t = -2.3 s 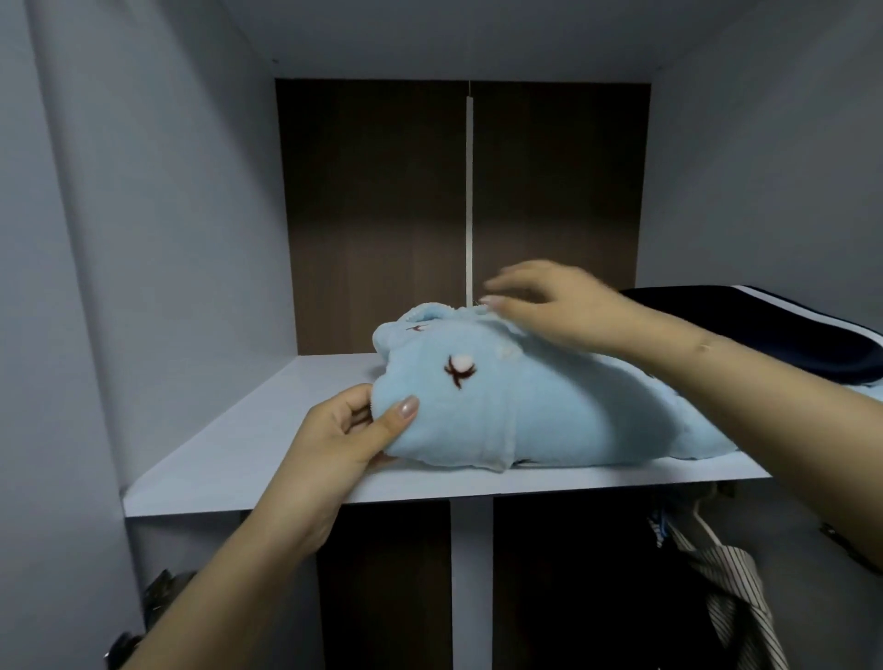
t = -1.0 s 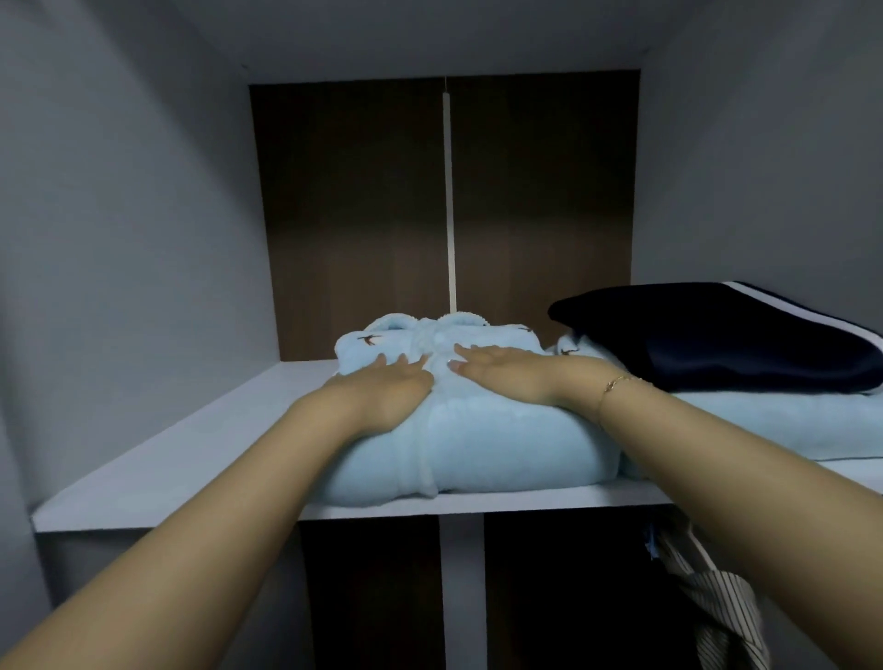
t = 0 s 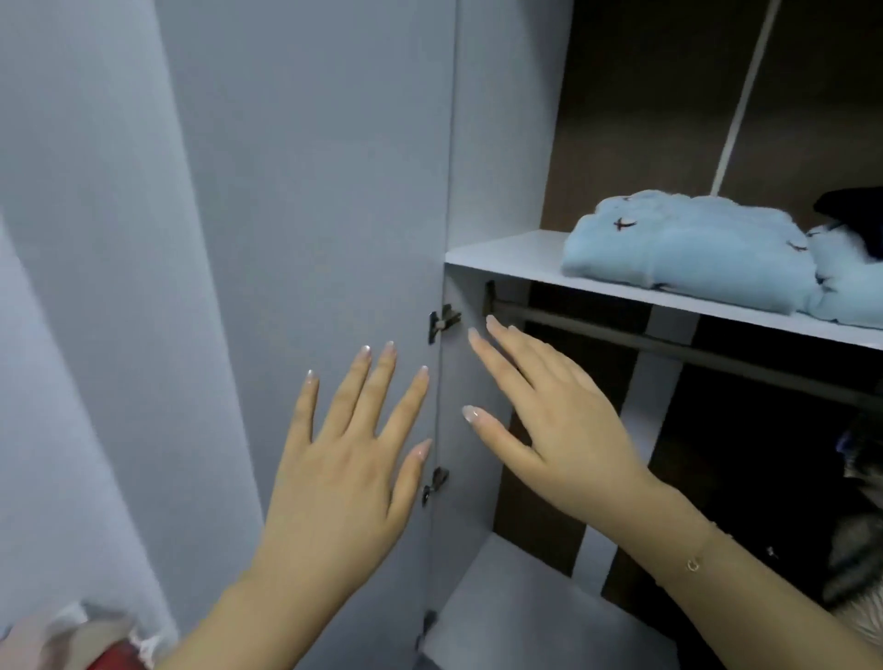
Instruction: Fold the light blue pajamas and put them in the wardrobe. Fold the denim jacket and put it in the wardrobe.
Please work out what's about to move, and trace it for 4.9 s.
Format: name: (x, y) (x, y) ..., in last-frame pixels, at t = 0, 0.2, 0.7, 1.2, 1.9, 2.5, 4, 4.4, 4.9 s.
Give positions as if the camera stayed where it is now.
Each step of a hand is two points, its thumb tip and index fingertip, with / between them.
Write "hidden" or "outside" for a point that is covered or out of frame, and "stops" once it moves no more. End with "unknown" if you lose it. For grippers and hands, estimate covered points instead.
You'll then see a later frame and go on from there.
left hand: (421, 440)/(412, 375) (190, 664)/(179, 540) unknown
right hand: (470, 406)/(475, 328) (281, 607)/(288, 474) unknown

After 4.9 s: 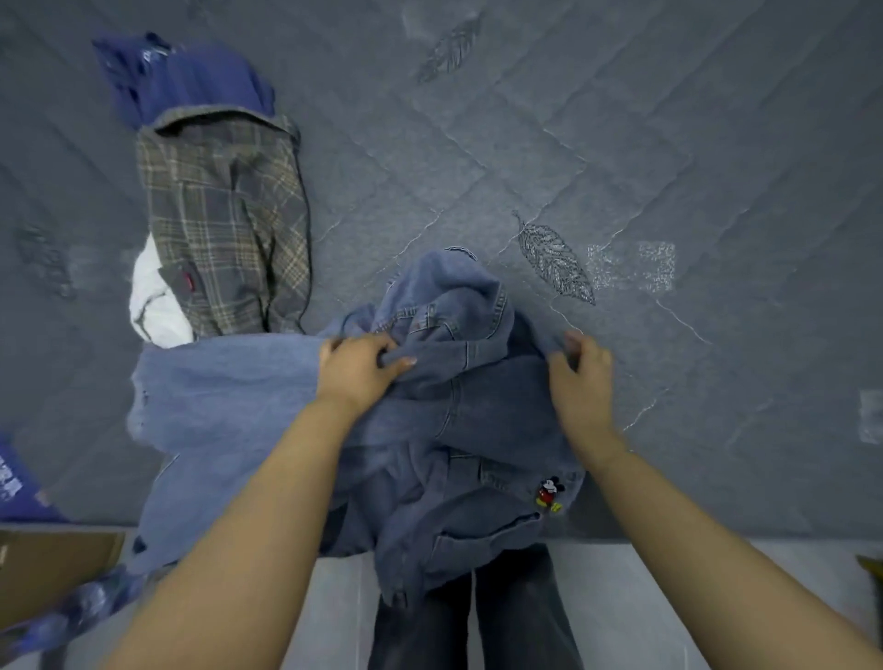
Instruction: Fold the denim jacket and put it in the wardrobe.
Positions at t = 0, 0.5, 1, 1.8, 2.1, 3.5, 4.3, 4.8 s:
blue denim jacket: (393, 421) (377, 422) (419, 441) (546, 481) outside hidden hidden outside
left hand: (414, 358)/(396, 357) (471, 467)/(461, 491) (464, 333)/(451, 332) unknown
right hand: (555, 356)/(554, 342) (496, 317)/(501, 341) (601, 397)/(591, 402) unknown

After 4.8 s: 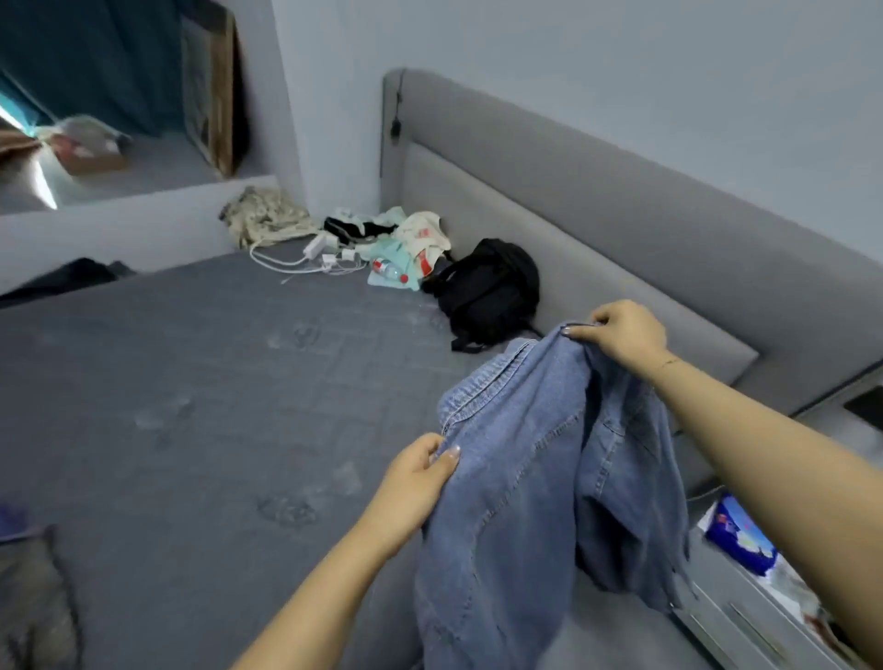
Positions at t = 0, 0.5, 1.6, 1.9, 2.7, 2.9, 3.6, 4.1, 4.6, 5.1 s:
blue denim jacket: (545, 497) (392, 459) (322, 521) (349, 509) (334, 476) (337, 476) (340, 466) (344, 467) (337, 476) (335, 477)
left hand: (457, 450)/(452, 469) (319, 459)/(329, 462) (265, 513)/(253, 513) (320, 424)/(317, 419) (252, 369)/(233, 371) (316, 415)/(318, 407) (307, 390)/(297, 397) (304, 391)/(301, 394) (379, 460)/(368, 442) (361, 509)/(357, 502)
right hand: (563, 328)/(603, 346) (350, 347)/(373, 344) (352, 489)/(343, 481) (398, 446)/(397, 422) (339, 359)/(332, 348) (372, 399)/(368, 396) (415, 376)/(422, 390) (405, 367)/(411, 373) (424, 423)/(435, 427) (454, 495)/(464, 501)

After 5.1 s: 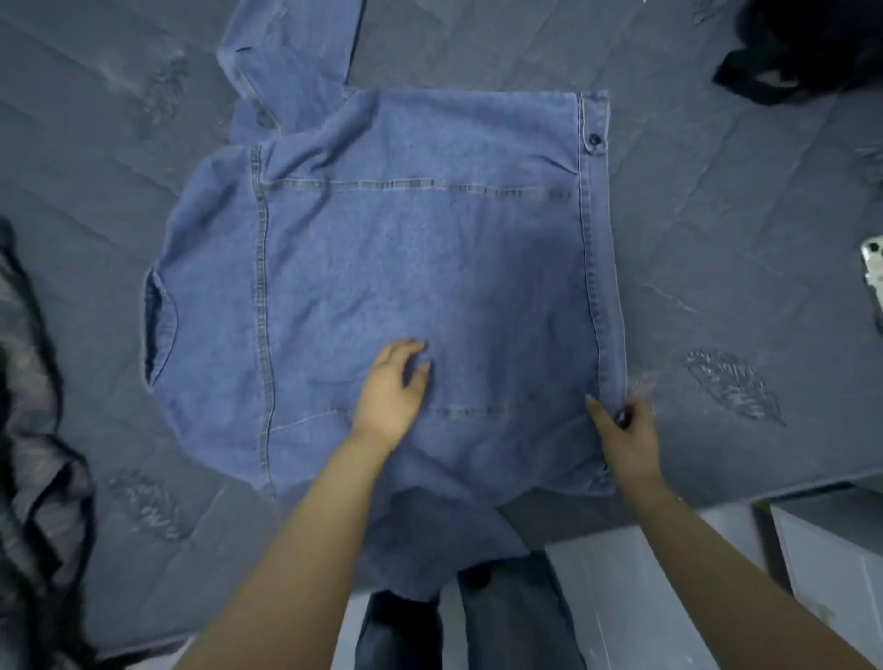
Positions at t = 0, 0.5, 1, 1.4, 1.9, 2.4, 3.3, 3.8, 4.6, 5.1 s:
blue denim jacket: (393, 290) (396, 329) (424, 374) (421, 361) (423, 381) (419, 361) (415, 353) (417, 371) (432, 380) (422, 371)
left hand: (422, 367)/(421, 348) (300, 454)/(299, 462) (327, 540)/(314, 580) (385, 551)/(366, 536) (365, 587)/(366, 610) (235, 491)/(285, 471) (332, 528)/(352, 520) (406, 629)/(397, 636) (304, 579)/(306, 572) (330, 581)/(326, 567)
right hand: (589, 398)/(601, 410) (591, 462)/(562, 453) (654, 483)/(654, 445) (581, 414)/(588, 441) (638, 486)/(626, 481) (623, 454)/(599, 448) (635, 466)/(622, 463) (649, 478)/(679, 457) (687, 481)/(697, 490) (627, 499)/(631, 484)

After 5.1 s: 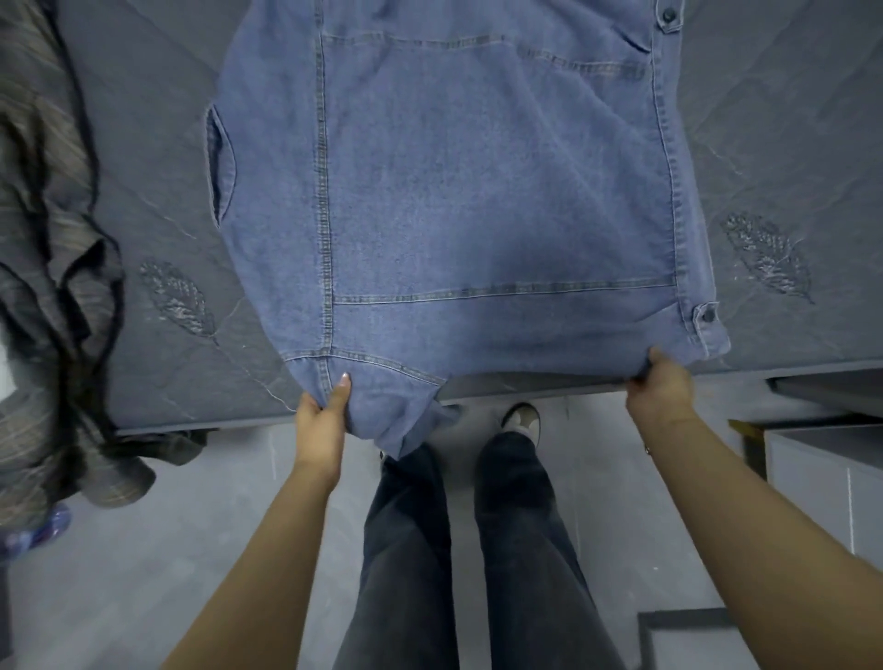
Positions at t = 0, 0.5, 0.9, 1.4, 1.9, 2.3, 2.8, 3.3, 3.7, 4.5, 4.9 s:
blue denim jacket: (462, 187) (429, 90) (445, 104) (456, 106) (448, 98) (429, 104) (409, 106) (390, 91) (404, 92) (422, 81) (433, 96)
left hand: (347, 376)/(344, 368) (294, 199)/(262, 206) (364, 151)/(318, 153) (522, 213)/(518, 166) (319, 220)/(309, 201) (268, 243)/(259, 237) (261, 243)/(250, 235) (300, 180)/(325, 194) (294, 178)/(316, 192) (322, 147)/(343, 139) (321, 165)/(338, 163)
right hand: (643, 347)/(647, 343) (721, 184)/(716, 181) (642, 170)/(654, 153) (628, 186)/(633, 142) (509, 257)/(500, 251) (377, 272)/(372, 287) (454, 230)/(458, 229) (409, 177)/(422, 204) (455, 44)/(463, 33) (556, 113)/(533, 95) (759, 29)/(758, 18)

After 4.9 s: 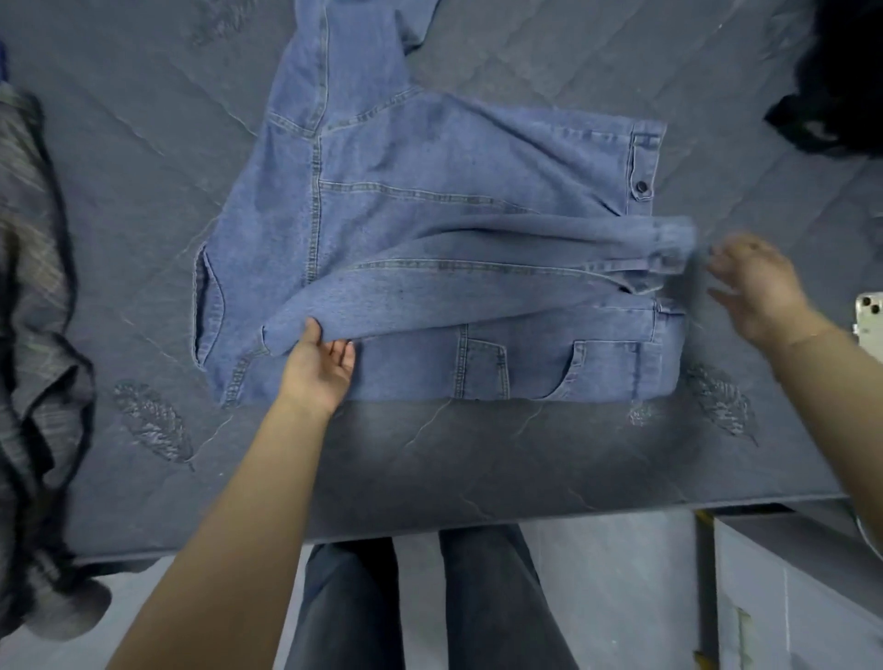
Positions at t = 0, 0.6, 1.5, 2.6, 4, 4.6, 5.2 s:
left hand: (315, 313)/(333, 316) (341, 288)/(354, 288) (329, 301)/(344, 292) (385, 273)/(365, 274) (298, 339)/(334, 294) (303, 397)/(319, 394) (217, 386)/(259, 370)
right hand: (718, 246)/(718, 244) (612, 228)/(613, 238) (656, 304)/(658, 301) (605, 305)/(618, 292) (654, 343)/(618, 303) (561, 408)/(554, 402) (619, 353)/(593, 350)

